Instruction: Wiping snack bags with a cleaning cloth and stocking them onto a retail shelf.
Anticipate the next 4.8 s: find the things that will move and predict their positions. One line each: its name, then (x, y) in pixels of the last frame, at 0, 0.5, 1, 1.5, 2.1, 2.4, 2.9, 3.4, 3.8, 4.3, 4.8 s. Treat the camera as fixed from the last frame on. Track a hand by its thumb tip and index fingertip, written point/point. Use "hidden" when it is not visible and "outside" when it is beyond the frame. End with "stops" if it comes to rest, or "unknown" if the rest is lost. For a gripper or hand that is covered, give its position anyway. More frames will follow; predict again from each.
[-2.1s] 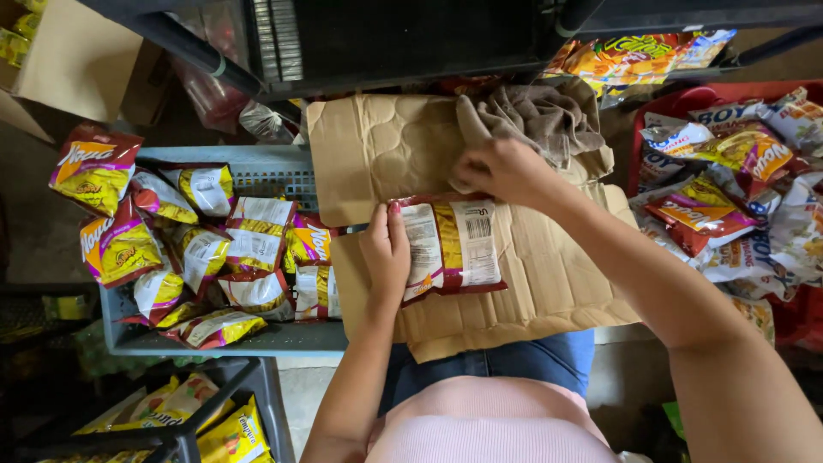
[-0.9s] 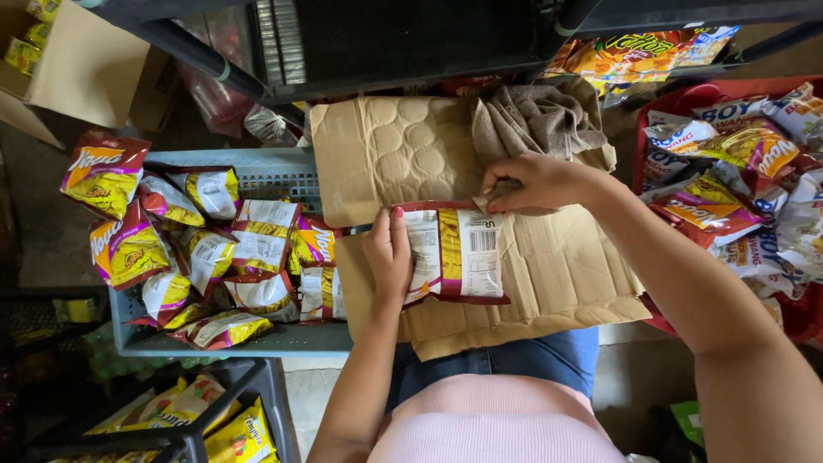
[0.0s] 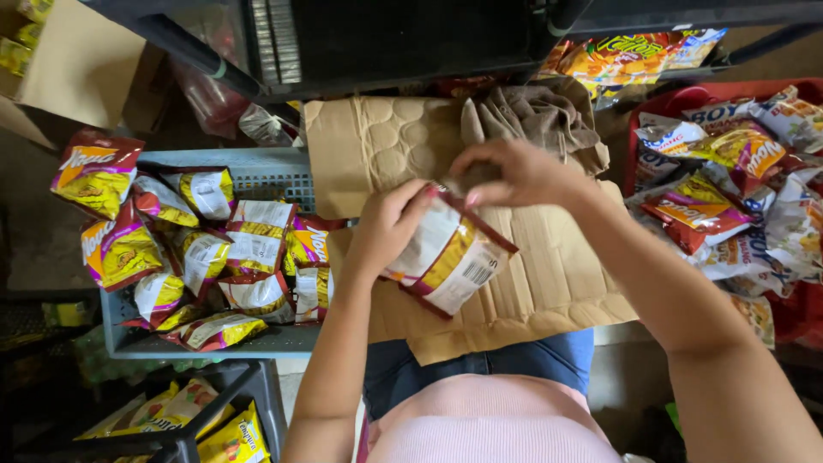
small maroon and yellow Nova snack bag: (446, 252) (443, 217) (442, 217) (424, 235) (424, 224) (419, 225) (430, 236) (425, 227) (432, 238) (431, 214) (423, 207)
gray-brown cleaning cloth: (532, 122) (526, 121) (537, 123) (514, 133) (515, 129) (516, 128) (517, 133) (512, 131) (516, 134) (526, 125) (552, 128)
left hand: (431, 196)/(436, 190) (398, 202)/(369, 178) (381, 197)/(393, 209) (375, 208)/(375, 204) (399, 208)/(376, 203) (394, 228)/(376, 222) (382, 237)/(362, 204) (387, 234)/(348, 198) (383, 232)/(350, 198) (385, 227)/(354, 204) (406, 236)/(410, 247)
right hand: (466, 207)/(459, 170) (455, 189)/(463, 183) (465, 166)/(473, 167) (388, 202)/(396, 191) (416, 164)/(418, 156) (417, 165)/(421, 157) (396, 199)/(398, 190) (409, 186)/(411, 181) (395, 219)/(396, 209) (430, 167)/(431, 151) (444, 144)/(448, 130)

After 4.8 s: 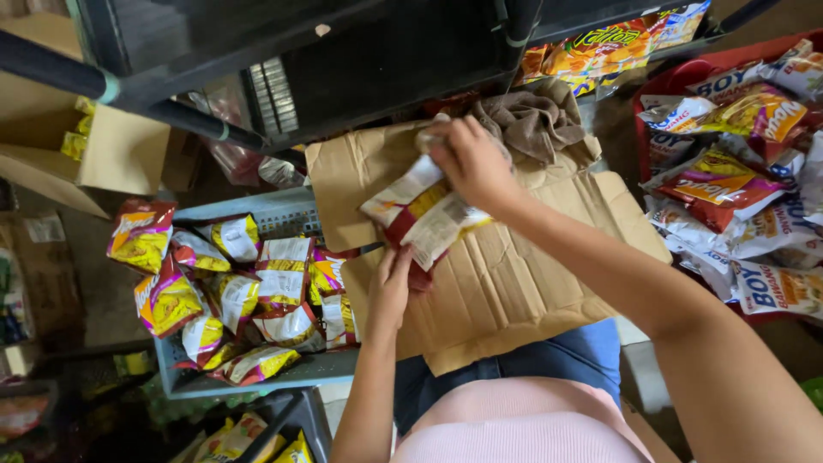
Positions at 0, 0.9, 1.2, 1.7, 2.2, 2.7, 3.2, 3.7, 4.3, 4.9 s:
small maroon and yellow Nova snack bag: (422, 217) (410, 212) (392, 210) (422, 180) (421, 188) (406, 227) (394, 234) (401, 231) (398, 236) (384, 213)
gray-brown cleaning cloth: (522, 126) (514, 121) (515, 133) (515, 133) (515, 133) (496, 136) (465, 149) (487, 139) (480, 139) (467, 142)
left hand: (409, 247)/(415, 257) (395, 246)/(408, 251) (378, 222)/(396, 246) (409, 204)/(422, 222) (430, 225)/(424, 230) (408, 248)/(403, 251) (405, 256)/(413, 270) (403, 256)/(409, 273) (399, 255)/(407, 274) (394, 257)/(409, 268)
right hand: (429, 156)/(432, 142) (435, 183)/(440, 155) (430, 267)/(421, 208) (448, 196)/(460, 182) (459, 161)/(459, 159) (438, 183)/(438, 162) (365, 234)/(367, 220) (378, 184)/(381, 173) (354, 217)/(361, 200) (368, 253)/(373, 240)

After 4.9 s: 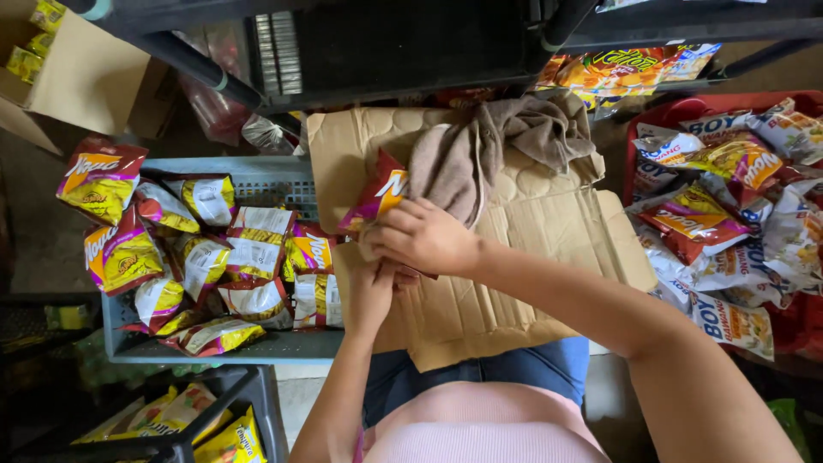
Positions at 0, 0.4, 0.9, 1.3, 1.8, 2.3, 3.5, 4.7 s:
small maroon and yellow Nova snack bag: (386, 206) (395, 223) (390, 205) (396, 217) (391, 209) (394, 215) (393, 215) (390, 220)
gray-brown cleaning cloth: (495, 144) (506, 146) (497, 147) (512, 140) (492, 153) (513, 138) (512, 135) (501, 141)
right hand: (371, 246)/(377, 233) (390, 195)/(394, 182) (382, 249)/(387, 241) (412, 186)/(414, 183) (379, 272)/(382, 259) (425, 176)/(430, 167) (413, 177)/(410, 166) (385, 188)/(388, 184)

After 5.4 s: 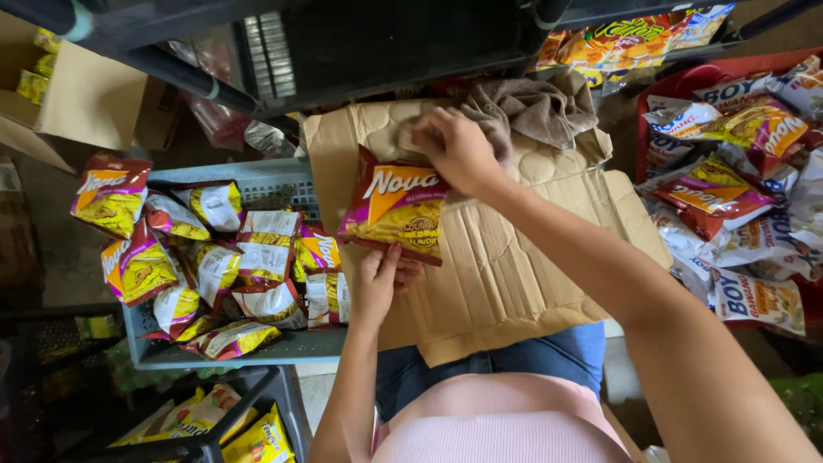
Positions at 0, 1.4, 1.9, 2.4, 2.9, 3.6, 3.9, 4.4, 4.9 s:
small maroon and yellow Nova snack bag: (395, 206) (388, 203) (395, 203) (388, 200) (397, 204) (394, 214) (395, 210) (417, 234) (425, 252)
gray-brown cleaning cloth: (517, 118) (491, 133) (494, 138) (494, 136) (492, 137) (504, 132) (511, 126) (518, 131) (520, 137)
left hand: (396, 247)/(404, 254) (401, 256)/(414, 259) (393, 249)/(402, 245) (395, 252)/(412, 261) (396, 253)/(408, 250) (399, 254)/(408, 260) (400, 253)/(409, 253) (369, 228)/(369, 232) (388, 213)/(375, 209)
right hand: (417, 152)/(415, 142) (395, 256)/(395, 243) (437, 252)/(439, 245) (377, 245)/(381, 233) (440, 259)/(442, 250) (375, 183)/(371, 172) (392, 161)/(392, 156) (416, 192)/(409, 185) (426, 188)/(418, 182)

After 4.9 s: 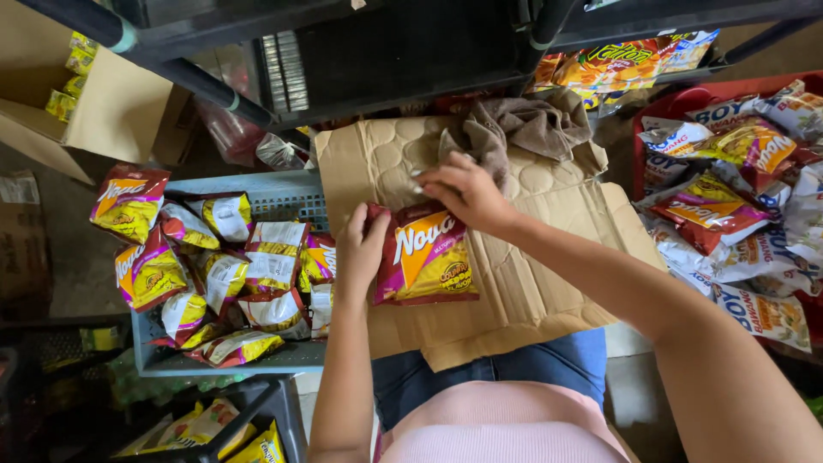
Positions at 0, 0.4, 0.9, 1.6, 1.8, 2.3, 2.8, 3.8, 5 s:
small maroon and yellow Nova snack bag: (424, 253) (425, 252) (425, 246) (377, 231) (375, 221) (391, 186) (337, 154) outside outside
gray-brown cleaning cloth: (514, 134) (506, 133) (509, 131) (490, 180) (439, 181) stops
left hand: (390, 214)/(377, 211) (381, 215)/(381, 216) (373, 223)/(380, 228) (311, 210)/(323, 212) (318, 201)/(331, 201) (315, 156)/(334, 151) (296, 110)/(288, 115) outside outside
right hand: (427, 190)/(419, 184) (400, 206)/(401, 200) (433, 200)/(433, 194) (439, 248)/(435, 239) (475, 194)/(456, 181) (445, 203)/(448, 142) (406, 129)/(416, 105) outside outside

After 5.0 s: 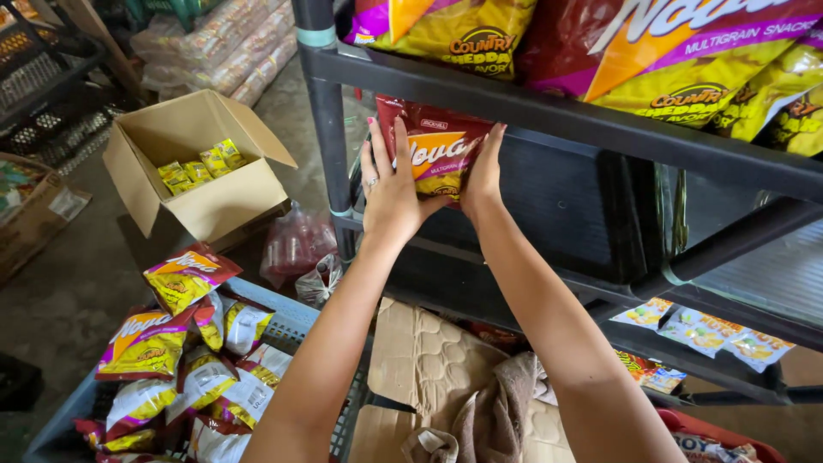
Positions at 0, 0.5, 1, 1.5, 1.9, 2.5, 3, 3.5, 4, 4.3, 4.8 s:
small maroon and yellow Nova snack bag: (437, 157) (433, 154) (441, 156) (430, 157) (433, 156) (434, 163) (455, 181) stops
large maroon and yellow Nova snack bag: (440, 26) (440, 26) (440, 26) (440, 26) (440, 26) (440, 26) (440, 26) outside outside outside outside
large maroon and yellow Nova snack bag: (656, 49) (656, 49) (656, 49) (656, 49) (656, 49) (656, 49) (656, 49) (696, 29) (677, 26) (684, 19) (679, 18)
left hand: (446, 203)/(398, 121) (438, 202)/(391, 122) (447, 207)/(395, 118) (444, 191)/(395, 122) (449, 208)/(412, 128) (452, 197)/(406, 130) (490, 228)/(502, 194) (575, 112)/(593, 8) (561, 62)/outside (541, 58)/outside (542, 56)/outside
right hand: (505, 117)/(475, 120) (511, 119)/(483, 113) (516, 122)/(492, 118) (467, 135)/(498, 116) (431, 147)/(488, 128) (463, 140)/(486, 130) (501, 238)/(503, 212) (571, 119)/(605, 38) (536, 120)/(586, 31) (527, 104)/(583, 18) (517, 110)/(561, 23)

